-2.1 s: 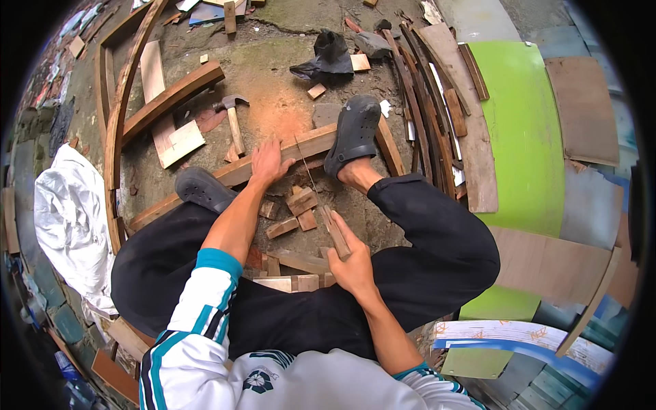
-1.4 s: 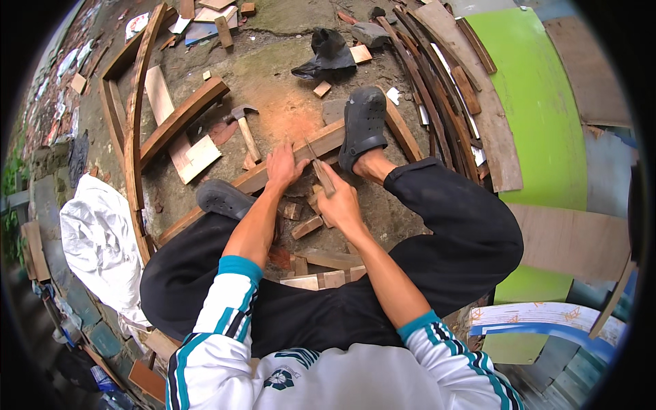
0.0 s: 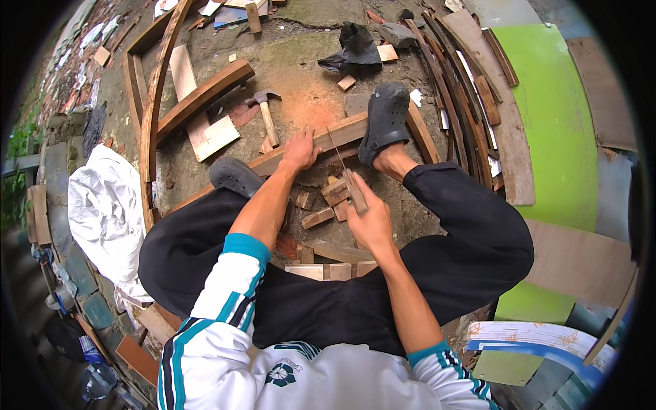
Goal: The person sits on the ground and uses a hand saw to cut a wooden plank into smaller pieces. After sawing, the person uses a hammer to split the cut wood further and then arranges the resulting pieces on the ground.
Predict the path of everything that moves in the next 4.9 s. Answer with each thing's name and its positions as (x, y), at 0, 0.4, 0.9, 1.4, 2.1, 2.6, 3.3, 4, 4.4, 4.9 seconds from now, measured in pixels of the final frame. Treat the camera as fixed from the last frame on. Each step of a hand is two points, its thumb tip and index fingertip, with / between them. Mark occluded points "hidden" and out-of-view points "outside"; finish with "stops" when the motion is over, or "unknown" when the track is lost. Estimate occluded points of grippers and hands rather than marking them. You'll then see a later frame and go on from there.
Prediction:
hand saw with wooden handle: (344, 169) (355, 198) (361, 206) (409, 211) (393, 199) (354, 187) (350, 197) (362, 206) (355, 201) (350, 185)
left hand: (321, 149)/(312, 130) (321, 148)/(311, 132) (321, 145)/(312, 129) (342, 148)/(331, 120) (345, 192)/(348, 168) (319, 155)/(304, 130) (326, 155)/(306, 129) (318, 145)/(302, 129) stops
right hand: (353, 205)/(356, 170) (365, 238)/(369, 203) (372, 259)/(378, 220) (420, 272)/(431, 237) (405, 256)/(415, 225) (365, 231)/(371, 204) (354, 241)/(362, 214) (370, 251)/(378, 226) (361, 240)/(366, 217) (358, 214)/(362, 193)

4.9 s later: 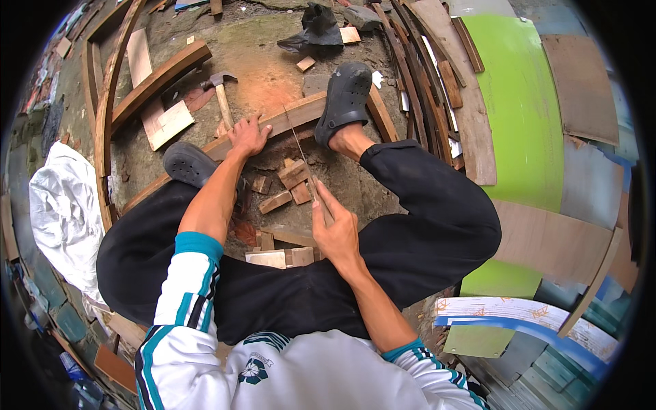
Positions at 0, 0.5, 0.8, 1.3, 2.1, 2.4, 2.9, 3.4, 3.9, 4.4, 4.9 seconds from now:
hand saw with wooden handle: (306, 167) (300, 151) (293, 115) (294, 116) (297, 144) (293, 118) (301, 149) (298, 141) (306, 168) (314, 181) (311, 179)
right hand: (317, 197)/(320, 175) (310, 185)/(313, 165) (303, 144)/(306, 132) (303, 152)/(308, 137) (310, 179)/(314, 160) (304, 157)/(308, 140) (311, 177)/(314, 161) (309, 174)/(313, 158) (318, 199)/(321, 178) (325, 220)/(329, 199) (321, 216)/(326, 195)

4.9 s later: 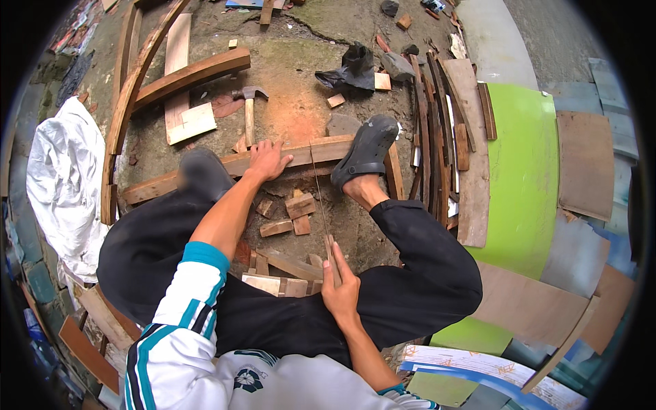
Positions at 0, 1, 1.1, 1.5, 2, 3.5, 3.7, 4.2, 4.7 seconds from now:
hand saw with wooden handle: (324, 217) (343, 227) (344, 228) (362, 230) (331, 213) (315, 149) (319, 188) (315, 166) (317, 147)
left hand: (290, 157)/(280, 141) (292, 157)/(283, 136) (292, 155)/(283, 133) (301, 211)/(308, 194) (294, 159)/(284, 135) (297, 161)/(288, 137) (291, 163)/(281, 139) (292, 160)/(281, 138) (296, 161)/(286, 137)
right hand: (326, 254)/(334, 235) (356, 275)/(363, 258) (361, 278)/(368, 260) (367, 279)/(376, 259) (337, 257)/(344, 236) (316, 180)/(322, 168) (322, 225)/(328, 208) (319, 197)/(327, 181) (321, 172)/(327, 160)

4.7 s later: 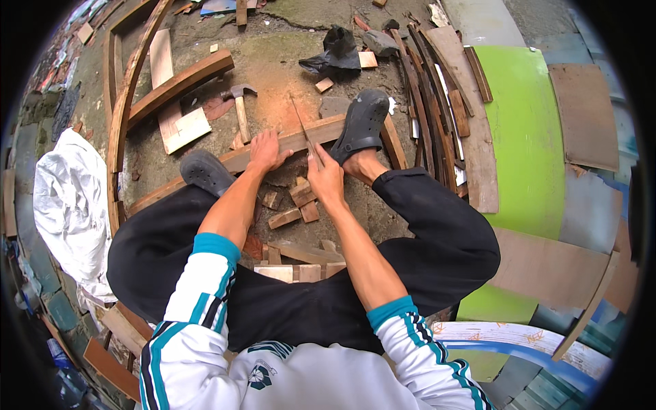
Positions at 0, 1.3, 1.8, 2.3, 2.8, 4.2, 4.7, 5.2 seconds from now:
hand saw with wooden handle: (305, 133) (324, 200) (317, 178) (304, 144) (308, 138) (362, 201) (344, 199) (342, 196)
left hand: (290, 152)/(276, 132) (288, 156)/(274, 136) (288, 160)/(275, 140) (287, 155)/(273, 134) (290, 154)/(277, 132) (305, 171)/(302, 142) (307, 184)/(313, 166) (285, 152)/(271, 131)
right hand: (313, 157)/(318, 145) (335, 243)/(339, 224) (327, 218)/(330, 199) (313, 174)/(321, 161) (316, 164)/(323, 149) (369, 250)/(376, 227) (353, 246)/(363, 221) (347, 245)/(358, 219)

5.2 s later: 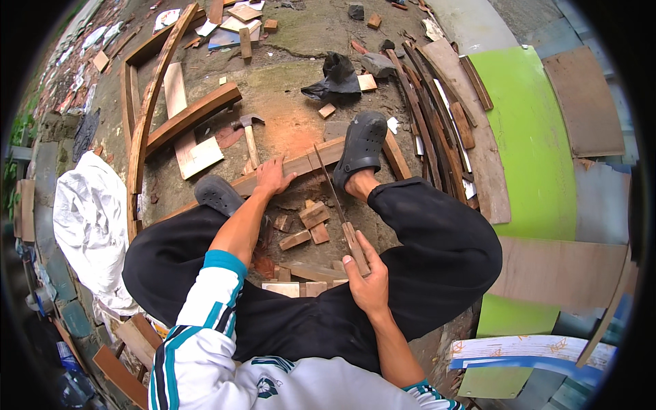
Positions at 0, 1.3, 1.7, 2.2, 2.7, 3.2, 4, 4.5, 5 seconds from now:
hand saw with wooden handle: (341, 211) (317, 187) (312, 169) (315, 180) (311, 165) (313, 164) (316, 177) (318, 182) (317, 176)
long wooden plank with saw cuts: (253, 181) (253, 183) (255, 180) (256, 182) (256, 178) (245, 182) (252, 186) (259, 194) (247, 182)
left hand: (295, 174)/(282, 155) (298, 177)/(284, 158) (294, 181)/(282, 158) (303, 180)/(297, 154) (300, 177)/(294, 153) (245, 190)/(230, 168) (277, 191)/(266, 162) (279, 196)/(280, 174) (271, 175)/(279, 157)
right hand: (347, 258)/(358, 233) (326, 214)/(332, 197) (315, 195)/(323, 178) (315, 204)/(322, 184) (307, 202)/(316, 184) (304, 194)/(314, 176) (320, 211)/(325, 188) (327, 219)/(333, 197) (328, 217)/(333, 193)

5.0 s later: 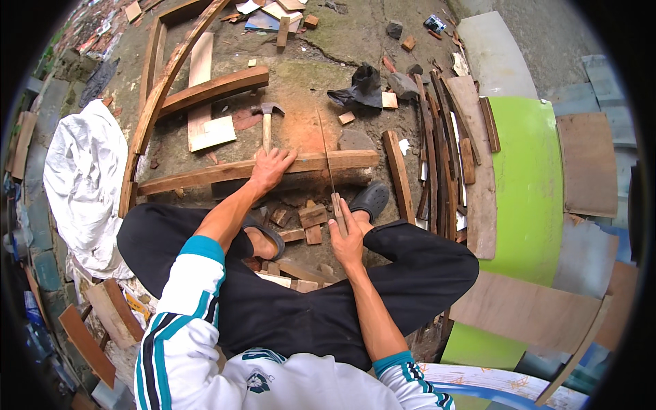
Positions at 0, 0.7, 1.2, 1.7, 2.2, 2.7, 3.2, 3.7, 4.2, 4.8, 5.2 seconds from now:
hand saw with wooden handle: (331, 178) (329, 175) (329, 175) (332, 175) (353, 190) (351, 203) (345, 191) (337, 195) (343, 195) (335, 192) (334, 199)
left hand: (281, 166)/(293, 151) (283, 170)/(294, 157) (285, 179)/(291, 160) (290, 178)/(294, 161) (292, 178)/(294, 160) (298, 171)/(289, 149) (293, 170)/(285, 151) (287, 173)/(274, 153) (292, 174)/(278, 158) (296, 177)/(285, 158) (305, 179)/(289, 157)
right hand: (333, 220)/(342, 198) (332, 216)/(342, 196) (332, 207)/(342, 190) (340, 203)/(349, 188) (359, 237)/(369, 219) (354, 249)/(367, 229) (343, 231)/(355, 213) (331, 235)/(340, 215) (343, 235)/(354, 217) (340, 232)/(351, 213) (337, 244)/(347, 225)

